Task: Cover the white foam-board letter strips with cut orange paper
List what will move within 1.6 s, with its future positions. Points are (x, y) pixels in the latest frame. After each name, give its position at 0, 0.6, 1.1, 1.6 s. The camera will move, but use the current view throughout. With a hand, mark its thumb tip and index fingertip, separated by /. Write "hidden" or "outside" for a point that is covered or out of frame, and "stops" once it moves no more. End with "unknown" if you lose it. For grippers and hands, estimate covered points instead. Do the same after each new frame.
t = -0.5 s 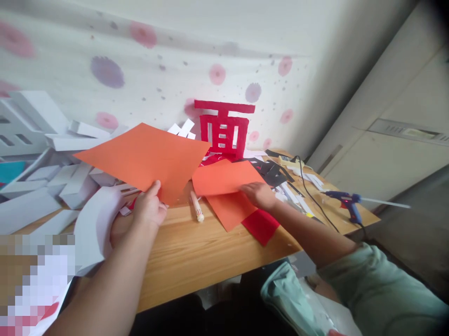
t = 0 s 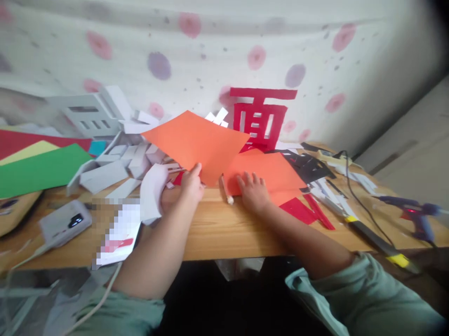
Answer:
large orange paper sheet with pencil lines: (198, 145) (187, 135) (159, 115) (183, 133)
orange paper offcuts: (268, 175) (247, 147) (223, 152) (289, 154)
left hand: (202, 164)/(199, 162) (185, 156)/(187, 154) (183, 154)/(182, 152) (195, 159)/(193, 158)
right hand: (243, 191)/(238, 179) (258, 155)/(252, 148) (232, 150)/(227, 146) (313, 159)/(304, 147)

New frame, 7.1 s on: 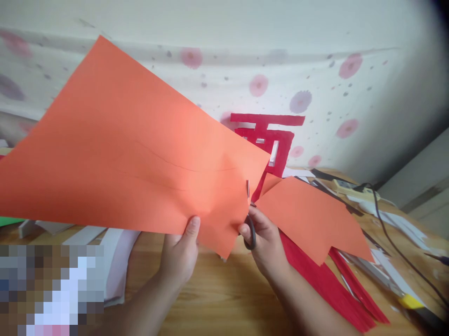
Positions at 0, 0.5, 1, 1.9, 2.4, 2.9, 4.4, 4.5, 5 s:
large orange paper sheet with pencil lines: hidden hidden (142, 150) (150, 152) (152, 151) (154, 153) (165, 158) (166, 156) (177, 153)
black-handled scissors: (250, 217) (253, 214) (255, 214) (257, 211) (258, 210) (258, 209) (261, 206) (261, 206) (260, 209)
right hand: (238, 225)/(232, 208) (241, 223)/(236, 205) (241, 222)/(237, 209) (249, 214)/(241, 203) (248, 215)/(242, 210) (249, 213)/(243, 210) (253, 209)/(248, 203) (252, 210)/(248, 202) (264, 217)/(254, 224)

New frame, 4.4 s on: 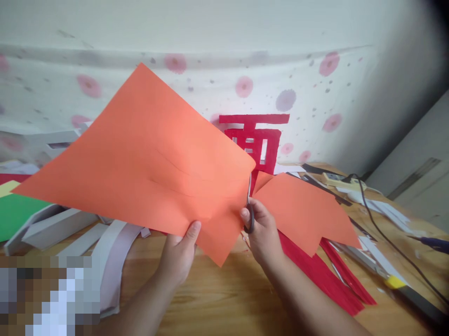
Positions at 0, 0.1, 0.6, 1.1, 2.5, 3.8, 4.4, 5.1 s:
large orange paper sheet with pencil lines: (153, 164) (153, 162) (164, 158) (194, 170) (203, 175) (203, 174) (206, 175) (206, 177)
black-handled scissors: (249, 204) (249, 204) (248, 208) (274, 238) (276, 255) (274, 253) stops
left hand: (197, 219)/(188, 201) (197, 219)/(187, 200) (178, 207)/(181, 196) (187, 218)/(191, 200) (188, 224)/(194, 209) (190, 221)/(195, 207) stops
right hand: (241, 208)/(237, 203) (240, 209)/(237, 202) (250, 215)/(243, 223) (288, 252)/(276, 257) (288, 280)/(292, 284) (282, 278)/(292, 284) (281, 281)/(289, 285) (277, 282)/(268, 273)

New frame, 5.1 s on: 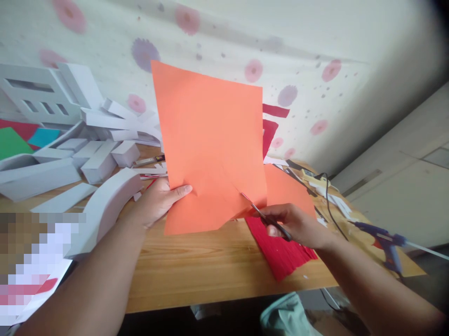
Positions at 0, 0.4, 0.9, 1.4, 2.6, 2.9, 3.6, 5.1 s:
large orange paper sheet with pencil lines: (212, 149) (217, 154) (218, 154) (219, 154) (227, 166) (226, 163) (225, 162) (226, 173)
black-handled scissors: (262, 214) (259, 215) (257, 212) (258, 213) (252, 210) (251, 208) (249, 209) (245, 211)
left hand: (194, 185)/(197, 175) (196, 189)/(199, 179) (196, 190)/(200, 179) (197, 190)/(201, 179) (202, 197)/(205, 194) (201, 195)/(206, 189) (199, 195)/(204, 192) (202, 203)/(207, 198)
right hand: (265, 231)/(254, 230) (267, 229)/(261, 236) (260, 226)/(252, 230) (257, 229)/(246, 221) (256, 224)/(242, 222) (253, 224)/(242, 224) (250, 227)/(243, 227) (245, 223)/(229, 216)

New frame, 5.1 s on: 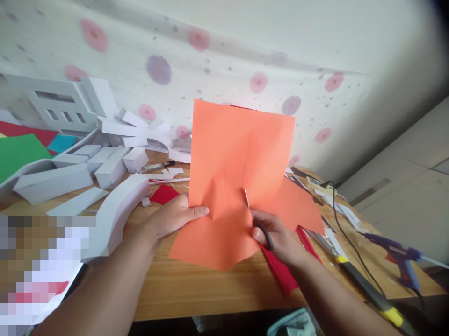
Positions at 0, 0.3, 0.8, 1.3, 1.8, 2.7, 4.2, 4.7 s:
large orange paper sheet with pencil lines: (233, 180) (233, 180) (231, 181) (234, 183) (229, 178) (225, 183) (229, 194) (225, 195)
black-handled scissors: (253, 218) (253, 218) (252, 218) (250, 217) (246, 209) (245, 201) (251, 203) (251, 201)
left hand: (210, 209)/(214, 205) (211, 211)/(214, 208) (210, 210)/(216, 203) (213, 214)/(220, 204) (210, 208)/(215, 202) (213, 209)/(216, 194) (217, 217)/(221, 204) (218, 216)/(222, 202)
right hand: (254, 231)/(236, 223) (251, 230)/(234, 220) (249, 234)/(232, 219) (247, 230)/(232, 216) (240, 222)/(229, 213) (243, 211)/(230, 203) (249, 212)/(235, 202) (248, 210)/(234, 204)

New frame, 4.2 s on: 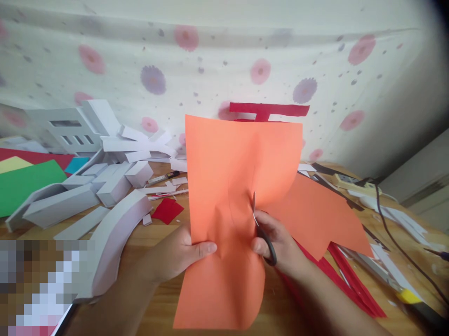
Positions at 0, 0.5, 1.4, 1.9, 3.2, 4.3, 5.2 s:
large orange paper sheet with pencil lines: (232, 210) (227, 212) (225, 212) (219, 222) (222, 225) (228, 225) (223, 224)
black-handled scissors: (257, 227) (257, 224) (257, 226) (251, 235) (255, 228) (262, 227) (257, 225)
left hand: (216, 245)/(224, 223) (217, 242)/(224, 220) (217, 248)/(226, 220) (204, 216)/(211, 208) (216, 227)/(218, 210) (219, 235)/(225, 213) (211, 226)/(216, 209)
right hand: (254, 244)/(238, 224) (252, 241)/(236, 227) (250, 248)/(237, 231) (253, 262)/(233, 245) (251, 245)/(233, 233) (262, 245)/(239, 225) (250, 247)/(245, 239)

